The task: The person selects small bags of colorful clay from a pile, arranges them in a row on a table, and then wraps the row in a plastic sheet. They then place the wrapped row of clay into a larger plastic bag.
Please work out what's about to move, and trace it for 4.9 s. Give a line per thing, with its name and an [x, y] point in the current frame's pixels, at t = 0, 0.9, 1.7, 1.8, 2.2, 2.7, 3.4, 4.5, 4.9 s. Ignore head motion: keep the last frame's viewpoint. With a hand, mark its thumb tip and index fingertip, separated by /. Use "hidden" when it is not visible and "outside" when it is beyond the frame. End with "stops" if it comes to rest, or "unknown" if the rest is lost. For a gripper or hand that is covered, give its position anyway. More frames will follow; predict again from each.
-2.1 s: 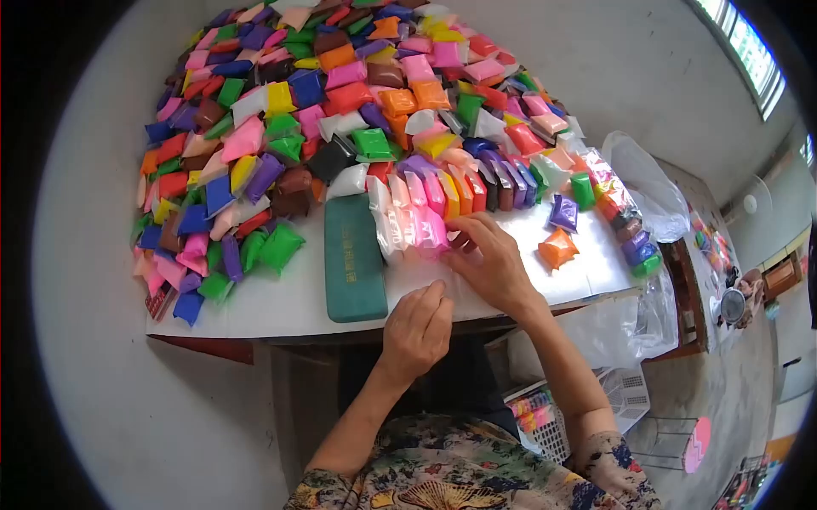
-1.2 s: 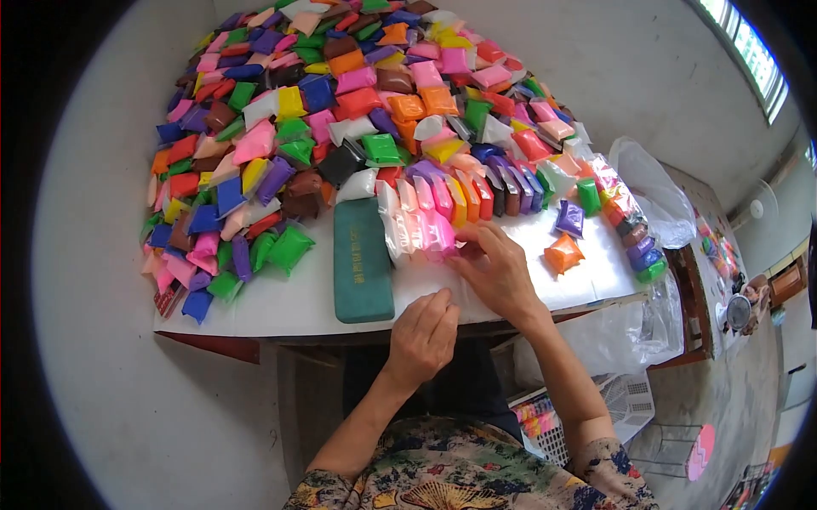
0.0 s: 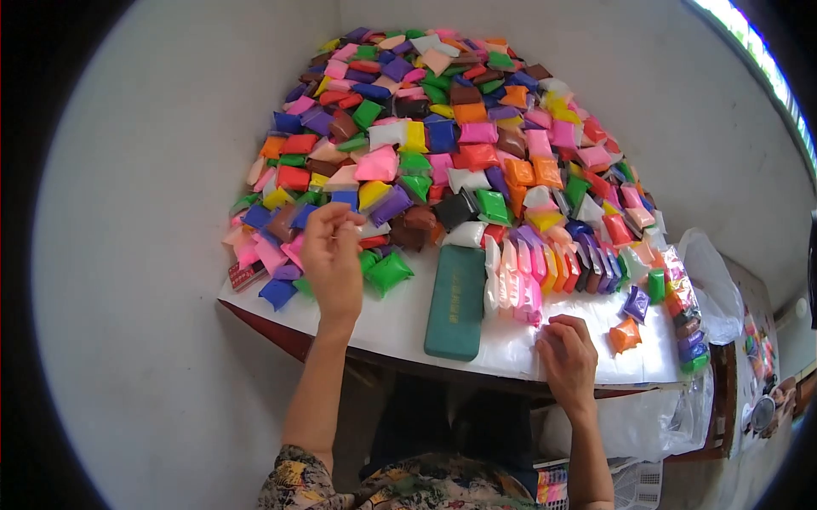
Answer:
yellow clay bag: [373, 194] [477, 276] [572, 343] [567, 343] [574, 356] [573, 355] [577, 349] [585, 349] [577, 339]
left hand: [352, 223]/[350, 210] [454, 295]/[458, 262] [540, 368]/[551, 354] [540, 367]/[552, 354] [553, 370]/[558, 352] [557, 381]/[559, 366] [562, 375]/[564, 370] [539, 367]/[547, 363] [529, 369]/[538, 363]
right hand: [542, 342]/[551, 329] [549, 347]/[561, 320] [573, 368]/[582, 324] [566, 366]/[574, 323] [587, 368]/[591, 330] [583, 379]/[591, 368] [585, 375]/[590, 370] [581, 357]/[603, 332] [572, 357]/[591, 323]

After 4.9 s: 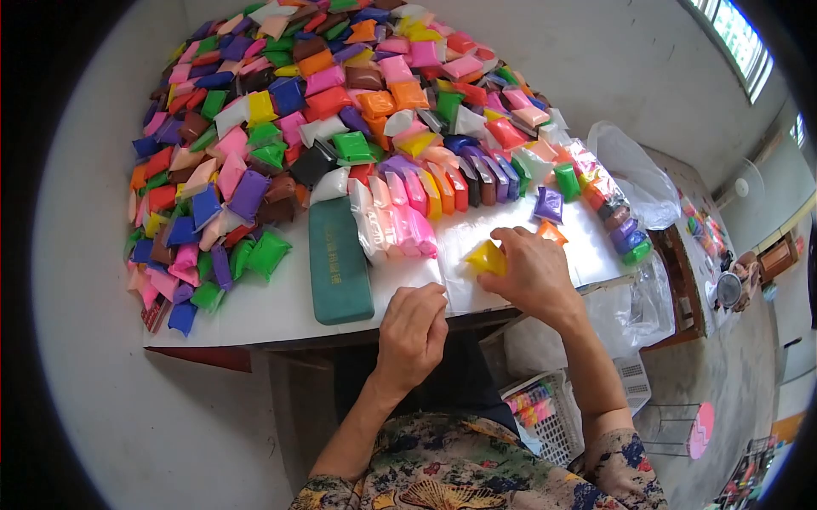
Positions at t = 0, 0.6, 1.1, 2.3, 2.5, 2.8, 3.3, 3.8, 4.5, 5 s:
yellow clay bag: [486, 259] [437, 225] stops
orange clay bag: [408, 96] [408, 96] [408, 96] [408, 96] [408, 96] [408, 96] [408, 96] [406, 92] [494, 252] [494, 262]
left hand: [437, 308]/[442, 300] [439, 323]/[445, 304] [438, 323]/[443, 307] [209, 173]/[211, 167] [241, 167]/[240, 162] [259, 180]/[258, 173] [271, 220]/[273, 209] [282, 264]/[288, 255] [286, 295]/[296, 281] [429, 342]/[442, 332]
right hand: [486, 280]/[497, 238] [445, 252]/[450, 212] [444, 249]/[452, 219] [467, 279]/[471, 258] [467, 280]/[471, 258] [468, 279]/[471, 260] [490, 247]/[490, 228] [399, 93]/[423, 87] [482, 260]/[497, 234] [465, 296]/[476, 252]

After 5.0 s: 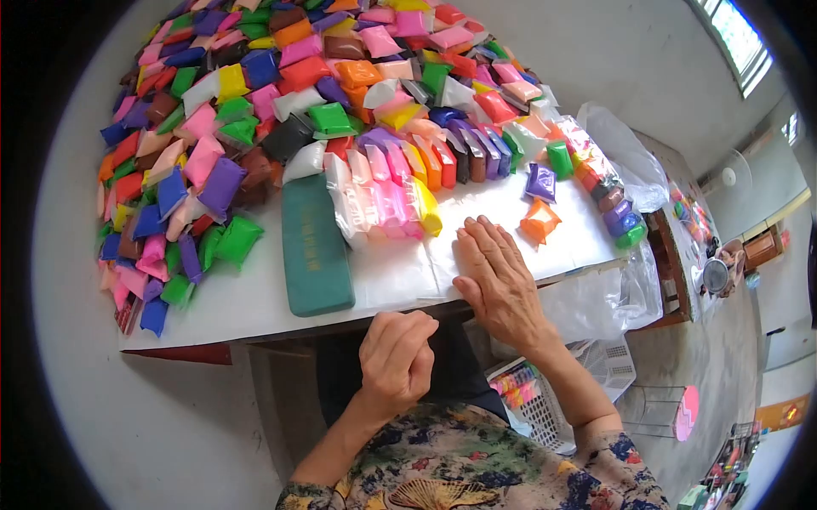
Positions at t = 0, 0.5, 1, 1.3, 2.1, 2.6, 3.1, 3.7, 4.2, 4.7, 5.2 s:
orange clay bag: [486, 243] [488, 254] [486, 248] [484, 245] [484, 244] [485, 242] [508, 247] [451, 202] [446, 201] [438, 195] [435, 191]
left hand: [417, 333]/[432, 322] [475, 292]/[470, 272] [474, 278]/[472, 271] [470, 273]/[470, 269] [467, 270]/[470, 266] [464, 268]/[466, 265] [475, 284]/[477, 269] [439, 286]/[446, 271] [443, 290]/[444, 269] [443, 295]/[445, 272] [430, 301]/[437, 287]
right hand: [454, 280]/[466, 232] [522, 276]/[526, 255] [506, 273]/[515, 267] [506, 272]/[514, 266] [500, 268]/[510, 264] [497, 270]/[507, 269] [517, 270]/[517, 248] [453, 223]/[471, 216] [451, 227]/[459, 215] [450, 223]/[452, 208] [459, 225]/[455, 204]

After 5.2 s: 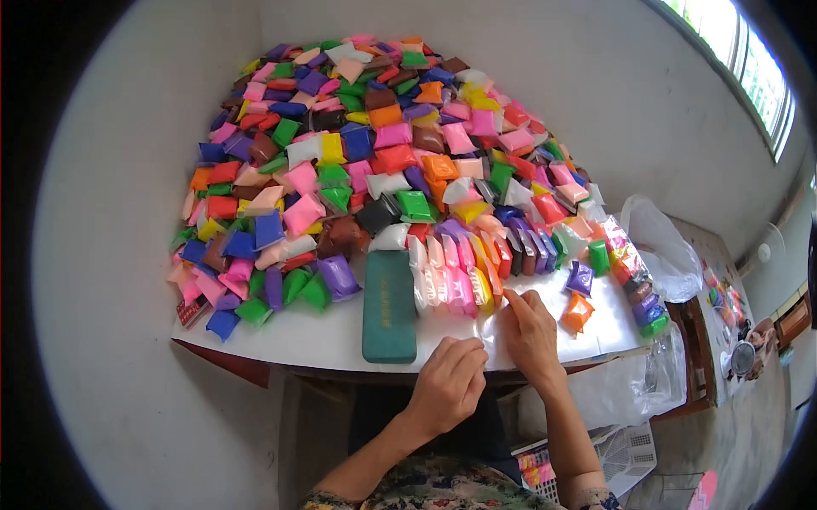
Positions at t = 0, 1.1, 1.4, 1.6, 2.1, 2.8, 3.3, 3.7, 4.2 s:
red clay bag: [394, 158] [441, 189] [532, 336] [534, 337] [514, 343] [522, 334] [529, 343] [544, 341] [515, 283]
left hand: [477, 366]/[484, 355] [442, 204]/[426, 170] [528, 349]/[526, 318] [534, 356]/[526, 318] [500, 349]/[504, 334] [504, 354]/[504, 350] [505, 363]/[509, 353] [524, 371]/[531, 357] [491, 346]/[497, 332]
right hand: [507, 309]/[507, 292] [517, 323]/[519, 307] [585, 325]/[583, 309] [551, 338]/[558, 310] [508, 357]/[518, 321] [530, 360]/[540, 356] [548, 354]/[557, 345] [537, 346]/[548, 329] [514, 307]/[522, 264]

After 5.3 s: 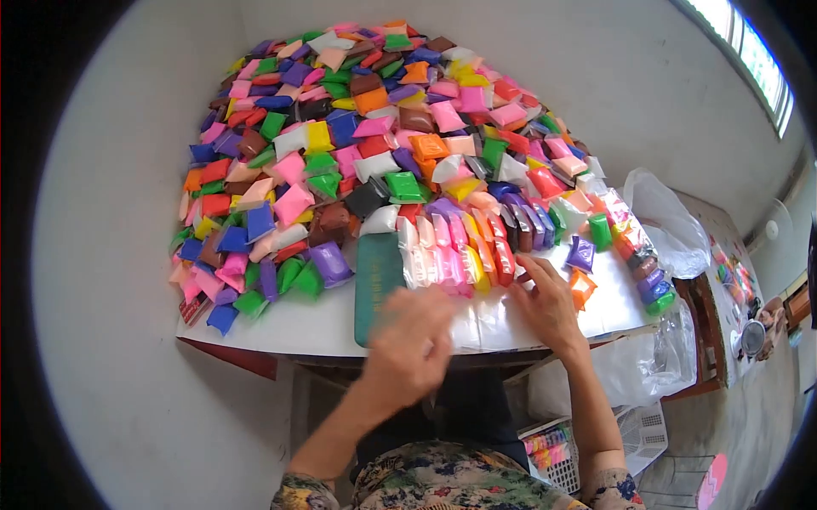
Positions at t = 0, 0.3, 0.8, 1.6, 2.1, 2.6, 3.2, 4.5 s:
black clay bag: [368, 198] [374, 192] [367, 189] [506, 315] [518, 321] [527, 314] [530, 310] [517, 255]
left hand: [441, 319]/[449, 309] [363, 203]/[358, 166] [366, 200]/[352, 160] [492, 339]/[490, 301] [497, 325]/[498, 315] [504, 328]/[504, 322] [505, 336]/[511, 328] [493, 344]/[500, 325]
right hand: [512, 288]/[519, 258] [524, 299]/[530, 274] [529, 295]/[535, 277] [504, 336]/[516, 296] [507, 347]/[527, 304] [532, 340]/[540, 338] [547, 335]/[557, 325] [523, 279]/[531, 256]

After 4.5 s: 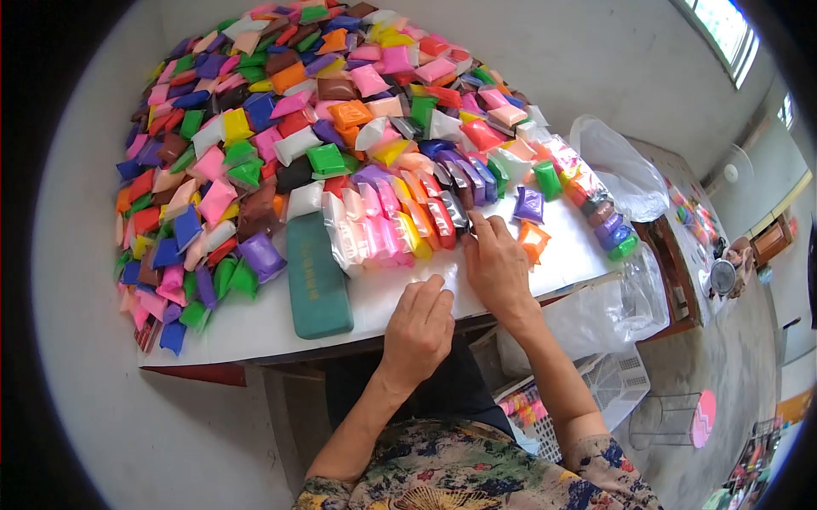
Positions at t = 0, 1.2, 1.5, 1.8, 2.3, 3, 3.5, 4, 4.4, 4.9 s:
brown clay bag: [258, 213] [258, 213] [258, 213] [258, 213] [262, 193] [467, 282] [470, 281] stops
left hand: [444, 314]/[448, 293] [239, 222]/[247, 212] [172, 190]/[178, 178] [208, 185]/[210, 171] [256, 217]/[250, 190] [459, 317]/[456, 275] [442, 314]/[444, 288] [458, 310]/[455, 298] stops
right hand: [467, 239]/[473, 213] [477, 257]/[478, 248] [478, 258]/[478, 248] [478, 258]/[479, 247] [479, 259]/[479, 249] [472, 299]/[474, 263] [457, 310]/[455, 269] [489, 306]/[500, 297] [489, 303]/[496, 299] [493, 307]/[505, 301]

